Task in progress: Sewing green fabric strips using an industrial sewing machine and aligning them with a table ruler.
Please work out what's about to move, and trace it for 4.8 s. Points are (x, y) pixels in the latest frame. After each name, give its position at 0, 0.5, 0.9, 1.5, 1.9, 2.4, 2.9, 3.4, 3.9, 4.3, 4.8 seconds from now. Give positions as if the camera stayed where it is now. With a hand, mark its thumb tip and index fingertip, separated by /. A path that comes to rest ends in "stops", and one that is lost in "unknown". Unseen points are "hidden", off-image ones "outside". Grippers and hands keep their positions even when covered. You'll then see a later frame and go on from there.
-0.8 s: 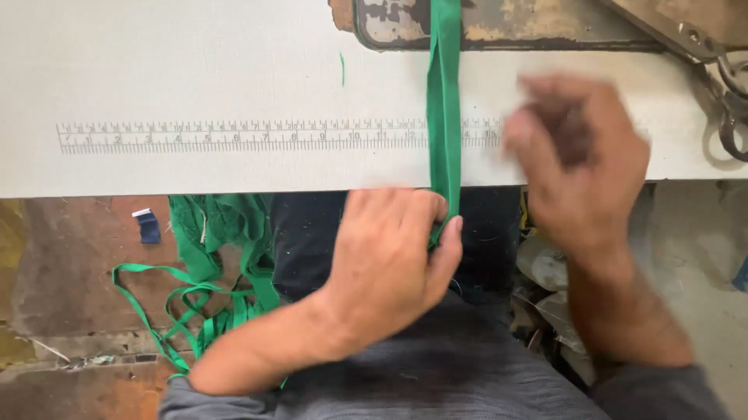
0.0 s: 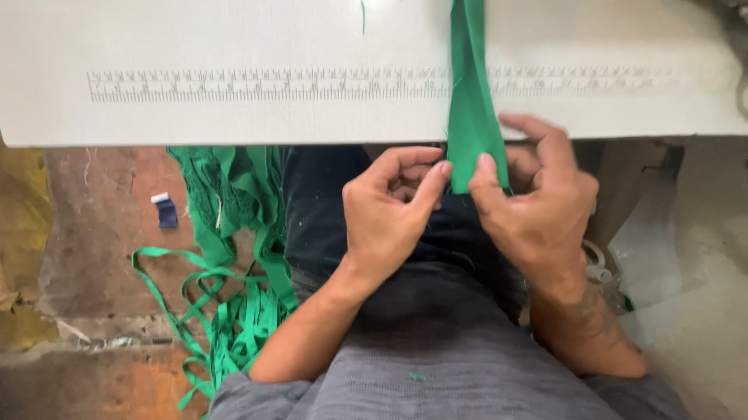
green fabric strip: (472, 99) (471, 91) (467, 84) (462, 77) (464, 83) (460, 82) (462, 86) (464, 51) (460, 7) (462, 23) (466, 37)
left hand: (445, 170)/(436, 153) (450, 170)/(446, 158) (443, 180)/(455, 154) (438, 175)/(448, 153) (443, 107)/(455, 67) (433, 120)/(450, 71) (437, 125)/(444, 88) (429, 118)/(449, 67) (429, 61)/(443, 2) (422, 106)/(449, 67) (426, 115)/(450, 58)
right hand: (485, 160)/(508, 119) (486, 156)/(503, 146) (478, 163)/(489, 143) (475, 159)/(443, 106) (477, 160)/(439, 108) (457, 107)/(466, 12) (452, 122)/(456, 33) (459, 103)/(453, 16) (460, 43)/outside (449, 85)/(490, 60) (479, 71)/(501, 91)

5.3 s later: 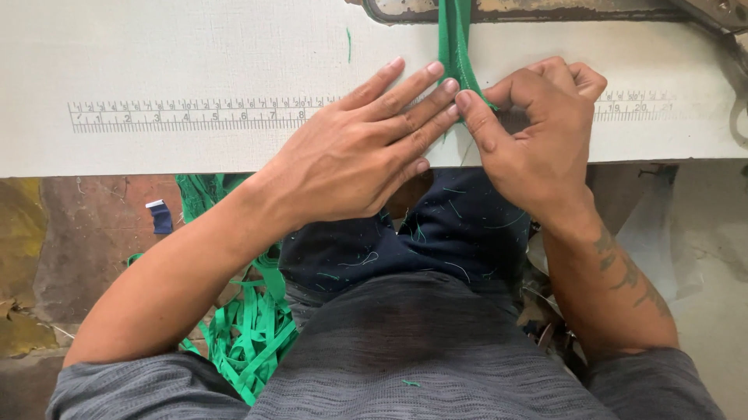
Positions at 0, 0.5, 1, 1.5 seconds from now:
right hand: (465, 96)/(484, 113) (461, 97)/(482, 111) (453, 106)/(469, 109) (454, 108)/(462, 106)

